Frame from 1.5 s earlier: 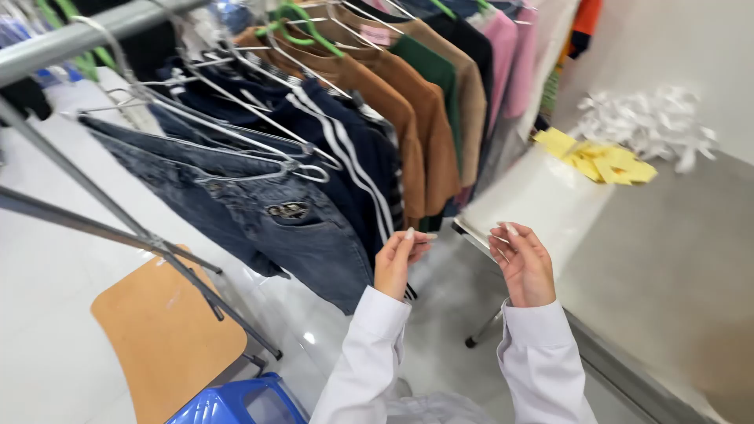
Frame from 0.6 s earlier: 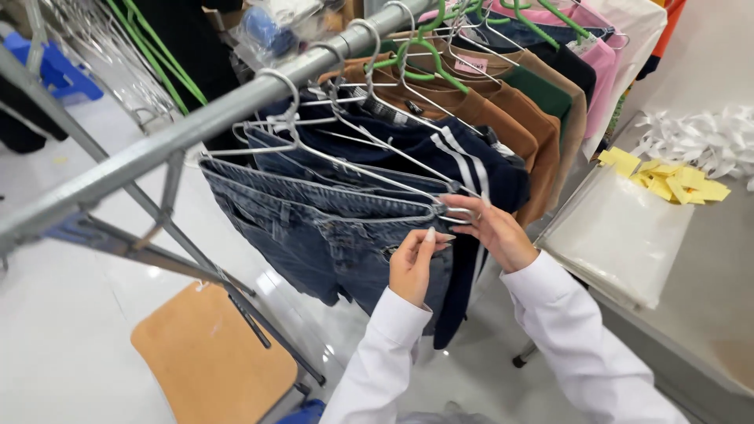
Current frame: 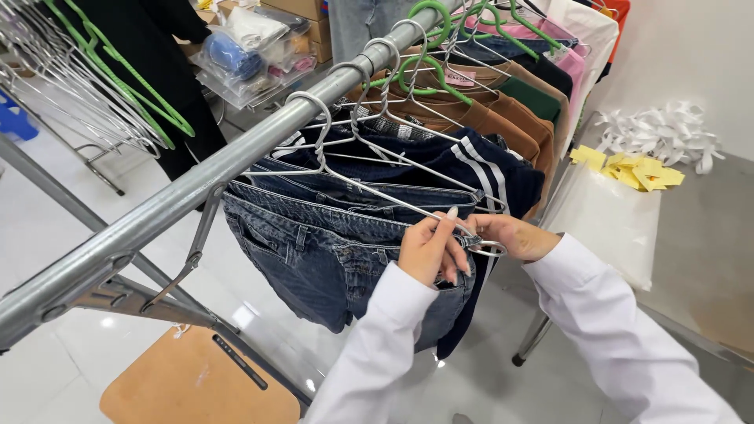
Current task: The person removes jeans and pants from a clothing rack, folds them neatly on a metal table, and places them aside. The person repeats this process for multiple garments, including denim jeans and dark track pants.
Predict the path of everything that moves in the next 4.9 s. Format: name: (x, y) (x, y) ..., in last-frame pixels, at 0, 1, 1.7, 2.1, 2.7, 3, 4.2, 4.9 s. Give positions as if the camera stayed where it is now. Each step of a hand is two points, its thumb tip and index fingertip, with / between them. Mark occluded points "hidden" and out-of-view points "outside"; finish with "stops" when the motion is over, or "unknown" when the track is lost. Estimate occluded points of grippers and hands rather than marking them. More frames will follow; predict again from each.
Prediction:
blue jeans with embellished pocket: (348, 271) (358, 271) (363, 265) (370, 278) (405, 303) (414, 295) (423, 302) (423, 309)
silver wire hanger: (342, 192) (341, 204) (341, 198) (367, 196) (367, 196) (367, 196) (427, 155) (330, 189)
left hand: (453, 213)/(467, 228) (442, 237)/(456, 253) (447, 230)/(463, 256) (474, 247)/(465, 270) (398, 233)/(406, 232) (318, 227)/(308, 226) (319, 237)/(298, 234) (319, 255)/(315, 257)
right hand: (514, 232)/(469, 242) (483, 297)/(486, 279) (487, 271)/(501, 269) (490, 269)/(499, 270) (470, 255)/(473, 247) (475, 245)/(479, 237) (491, 264)/(496, 254) (487, 271)/(494, 260)

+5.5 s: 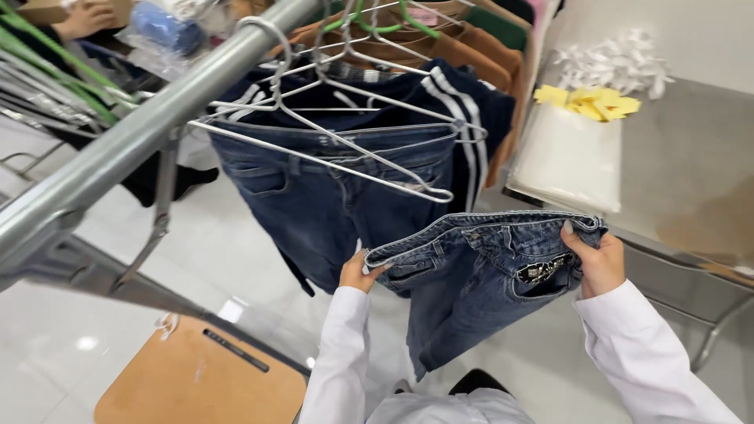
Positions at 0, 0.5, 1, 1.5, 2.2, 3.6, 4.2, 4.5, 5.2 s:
blue jeans with embellished pocket: (471, 283) (533, 295) (608, 326) outside outside outside outside outside (743, 209)
left hand: (390, 264)/(379, 256) (460, 237)/(447, 227) (708, 344)/(665, 316) outside/(741, 385) outside outside outside outside (712, 154)/(739, 152)
right hand: (563, 227)/(566, 226) (642, 263)/(646, 261) (705, 313)/(677, 305) outside outside outside outside outside outside

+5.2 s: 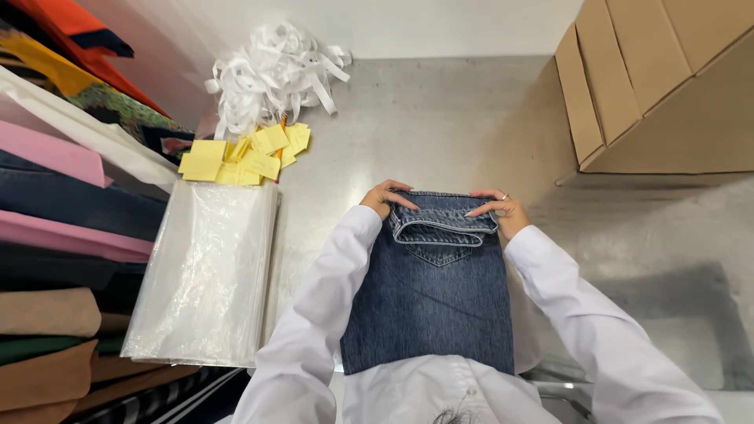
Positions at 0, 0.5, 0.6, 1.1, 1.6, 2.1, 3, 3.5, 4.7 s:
blue jeans with embellished pocket: (434, 285) (431, 287) (434, 287) (429, 292) (432, 290) (432, 301) (426, 301) (423, 302) (418, 290)
left hand: (397, 205)/(415, 203) (417, 241)/(405, 203) (418, 243)/(400, 194) (408, 246)/(404, 202) (400, 225)/(409, 214) (404, 228)/(408, 223) (414, 240)/(419, 237) (407, 271)/(410, 218) (385, 238)/(396, 192)
right hand: (474, 217)/(472, 212) (492, 215)/(467, 211) (465, 221)/(452, 197) (444, 240)/(447, 205) (452, 235)/(448, 205) (460, 244)/(447, 219) (442, 273)/(435, 225) (437, 263)/(429, 225) (435, 237)/(432, 205)

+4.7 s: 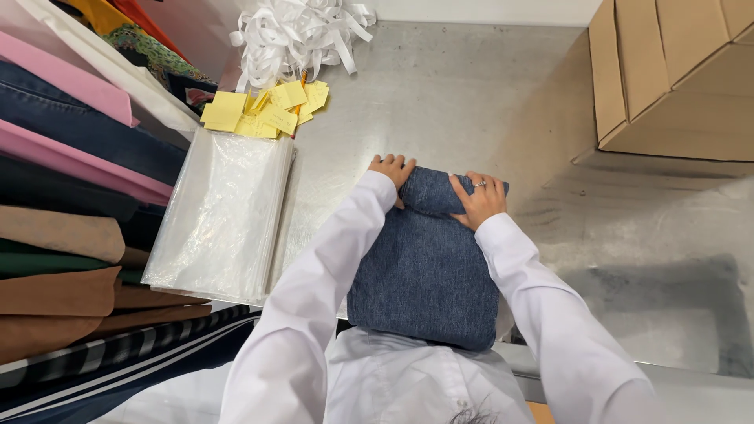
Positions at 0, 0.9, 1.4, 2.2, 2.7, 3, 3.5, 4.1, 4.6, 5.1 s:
blue jeans with embellished pocket: (426, 259) (439, 260) (438, 256) (439, 265) (439, 270) (436, 274) (431, 275) (436, 264) (430, 259) (437, 258)
left hand: (399, 206)/(414, 161) (404, 195)/(410, 181) (402, 214)/(410, 178) (402, 198)/(413, 183) (403, 228)/(413, 209) (411, 249)/(413, 225) (414, 259)/(412, 210) (411, 224)/(421, 181) (398, 220)/(421, 173) (406, 215)/(422, 185)
right hand: (449, 209)/(449, 175) (456, 227)/(445, 186) (458, 225)/(444, 177) (474, 218)/(460, 189) (465, 242)/(457, 197) (453, 247)/(440, 197) (453, 260)/(439, 210) (463, 230)/(460, 180) (447, 218)/(462, 183) (465, 231)/(463, 184)

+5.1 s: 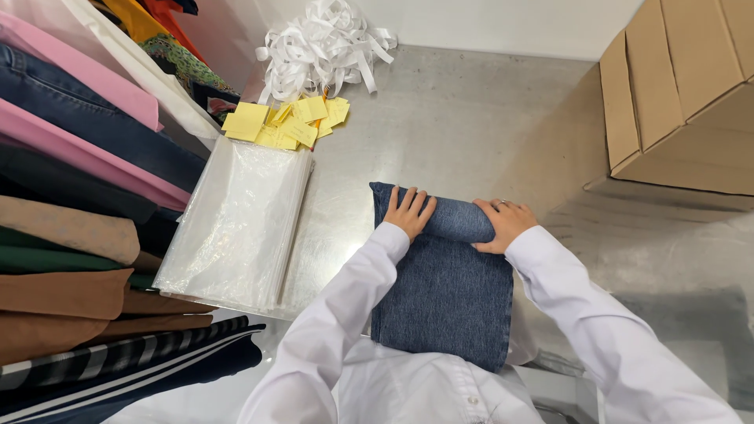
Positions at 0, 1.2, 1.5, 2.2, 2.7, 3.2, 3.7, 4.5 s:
left hand: (415, 229)/(433, 199) (435, 215)/(442, 208) (435, 212)/(443, 206) (423, 256)/(431, 203) (417, 247)/(430, 211) (416, 227)/(436, 185) (421, 242)/(434, 229) (425, 272)/(430, 216)
right hand: (474, 247)/(474, 200) (458, 256)/(457, 204) (452, 251)/(451, 198) (452, 256)/(449, 213) (461, 257)/(460, 210) (461, 227)/(463, 195) (450, 272)/(446, 212) (452, 275)/(448, 217)

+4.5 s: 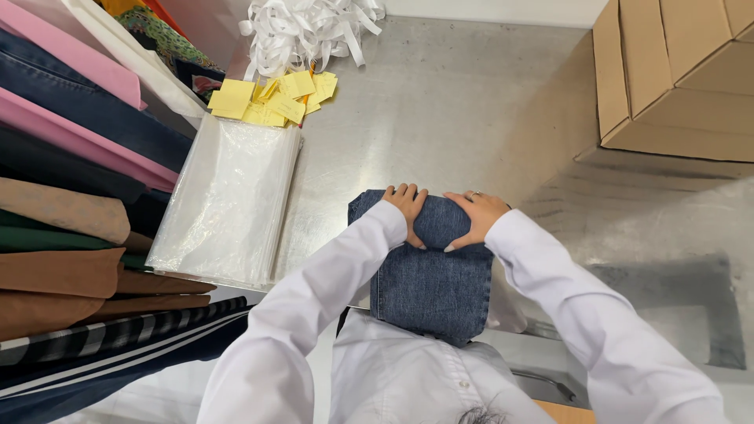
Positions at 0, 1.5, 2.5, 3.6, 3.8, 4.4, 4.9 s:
blue jeans with embellished pocket: (434, 253) (434, 239) (427, 248) (427, 232) (425, 234) (428, 227) (425, 226)
left hand: (422, 249)/(426, 193) (424, 220)/(435, 209) (417, 262)/(427, 210) (416, 248)/(424, 228) (429, 270)/(422, 238) (425, 189)/(421, 191) (404, 185)/(399, 190)
right hand: (448, 250)/(444, 192) (444, 248)/(441, 211) (436, 267)/(435, 219) (438, 228)/(448, 208) (431, 229)/(441, 211) (444, 202)/(450, 201) (448, 194)/(452, 199)

